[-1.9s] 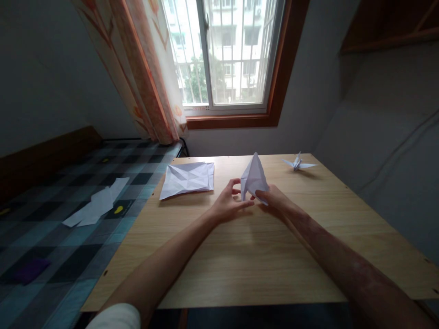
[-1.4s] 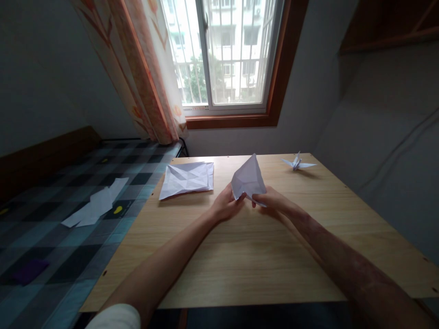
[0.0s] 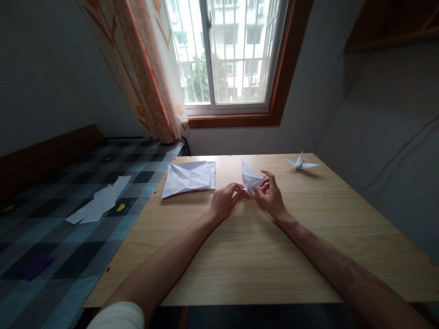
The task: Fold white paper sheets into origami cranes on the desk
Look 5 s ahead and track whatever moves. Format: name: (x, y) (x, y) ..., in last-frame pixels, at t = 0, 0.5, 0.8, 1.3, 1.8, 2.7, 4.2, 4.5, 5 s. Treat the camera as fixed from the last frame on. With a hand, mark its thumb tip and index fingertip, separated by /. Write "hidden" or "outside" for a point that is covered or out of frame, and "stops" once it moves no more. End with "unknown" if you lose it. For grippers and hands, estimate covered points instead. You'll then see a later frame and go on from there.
white origami paper: (250, 178) (246, 182) (242, 184) (244, 187) (249, 185) (254, 184) (191, 178) stops
left hand: (243, 191)/(243, 191) (239, 185)/(238, 187) (241, 187)/(239, 189) (243, 189)/(239, 190) (239, 188)/(235, 187) (237, 185)/(233, 187) (203, 178)/(195, 168) stops
right hand: (255, 186)/(260, 176) (251, 192)/(251, 191) (248, 196)/(249, 196) (245, 200)/(248, 201) (251, 202)/(246, 199) (254, 207)/(254, 207) (259, 192)/(259, 189) (289, 164)/(301, 155) (297, 164)/(296, 167)

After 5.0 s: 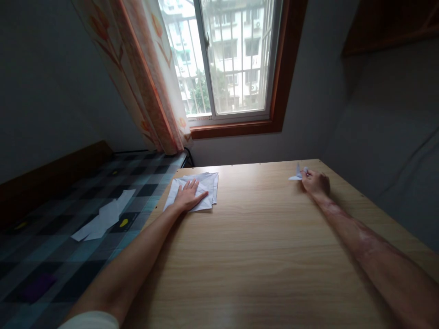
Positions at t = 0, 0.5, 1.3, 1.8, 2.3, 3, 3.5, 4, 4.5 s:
white origami crane paper: (300, 174) (265, 199) (259, 200) (258, 199) (261, 202) (261, 204) (259, 198) (258, 202) (257, 202)
left hand: (206, 192)/(199, 181) (253, 205)/(254, 198) (253, 203)/(255, 202) (252, 203)/(253, 201) (255, 206)/(257, 203) (261, 211)/(256, 203) (257, 206)/(251, 202) (258, 208)/(251, 206) (262, 214)/(260, 208)
right hand: (302, 172)/(301, 175) (268, 195)/(261, 197) (267, 203)/(263, 194) (265, 205)/(261, 195) (266, 203)/(265, 201) (270, 200)/(270, 209) (265, 203)/(267, 199) (261, 206)/(263, 207) (260, 211)/(258, 208)

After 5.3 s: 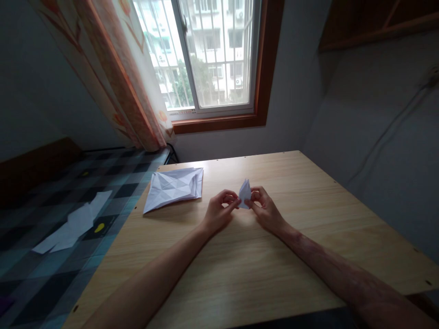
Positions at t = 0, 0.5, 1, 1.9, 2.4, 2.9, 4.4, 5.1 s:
white origami crane paper: (244, 195) (244, 194) (243, 194) (236, 194) (240, 207) (241, 211) (237, 195) (245, 204)
left hand: (242, 201)/(237, 199) (239, 197)/(238, 195) (242, 200)/(241, 199) (234, 194)/(230, 195) (238, 196)/(234, 197) (242, 199)/(239, 198) stops
right hand: (245, 201)/(247, 193) (244, 201)/(249, 185) (246, 198)/(247, 195) (243, 206)/(245, 207) (243, 204)/(248, 193) (245, 201)/(247, 201) (243, 207)/(234, 198) (246, 199)/(244, 196)

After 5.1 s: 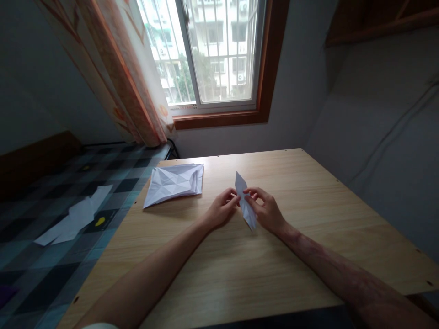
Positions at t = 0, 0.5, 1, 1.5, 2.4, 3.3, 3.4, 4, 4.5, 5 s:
white origami crane paper: (245, 201) (241, 204) (241, 203) (244, 199) (242, 198) (238, 210) (239, 212) (238, 213) (238, 210) (242, 210)
left hand: (243, 197)/(240, 200) (244, 198)/(238, 195) (244, 204)/(239, 196) (242, 198)/(238, 193) (241, 196)/(235, 194) (242, 209)/(239, 204) (242, 209)/(238, 203) (241, 209)/(243, 202) (240, 200)/(241, 201) (244, 201)/(244, 202)
right hand: (246, 196)/(244, 193) (245, 199)/(243, 192) (245, 200)/(243, 191) (247, 197)/(248, 191) (249, 197)/(249, 191) (242, 204)/(243, 198) (242, 205)/(243, 198) (242, 206)/(243, 199) (245, 202)/(244, 198) (245, 201)/(248, 196)

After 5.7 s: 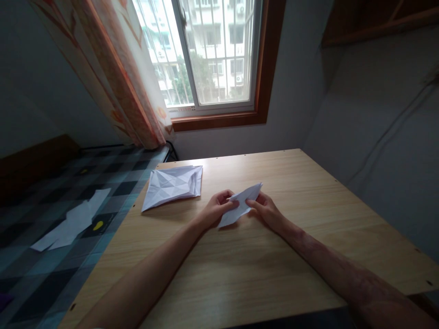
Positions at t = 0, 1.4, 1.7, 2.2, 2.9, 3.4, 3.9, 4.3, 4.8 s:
white origami crane paper: (240, 206) (247, 196) (253, 192) (253, 190) (253, 190) (249, 197) (246, 198) (243, 204) (241, 202)
left hand: (241, 204)/(236, 202) (238, 196)/(238, 198) (243, 201)/(238, 204) (242, 208)/(240, 207) (240, 209)/(243, 205) (245, 205)/(244, 203) (246, 206)/(245, 201) (248, 211)/(240, 202) (242, 201)/(236, 207)
right hand: (245, 201)/(243, 197) (245, 199)/(244, 197) (248, 195)/(249, 196) (246, 196)/(250, 193) (248, 192)/(252, 191) (244, 201)/(244, 195) (240, 207)/(242, 197) (239, 212)/(239, 201) (241, 208)/(239, 200)

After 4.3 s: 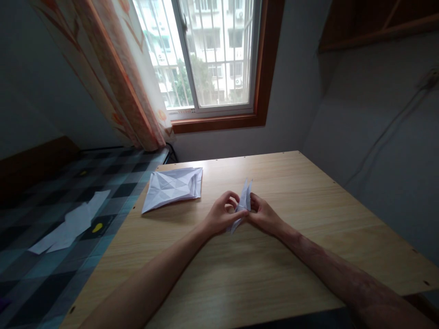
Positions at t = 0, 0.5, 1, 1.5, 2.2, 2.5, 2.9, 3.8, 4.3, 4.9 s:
white origami crane paper: (243, 206) (241, 203) (242, 200) (242, 198) (244, 194) (246, 195) (248, 211) (246, 216) (253, 216) (235, 212)
left hand: (248, 213)/(240, 204) (242, 203)/(236, 209) (235, 195)/(231, 202) unknown
right hand: (239, 214)/(239, 203) (241, 209)/(239, 202) (249, 202)/(250, 197) (250, 195)/(250, 195) (256, 190)/(255, 194) (260, 188)/(262, 189) (257, 198)/(256, 193) (259, 184)/(262, 188) (266, 189)/(262, 190) (261, 229)/(248, 207)

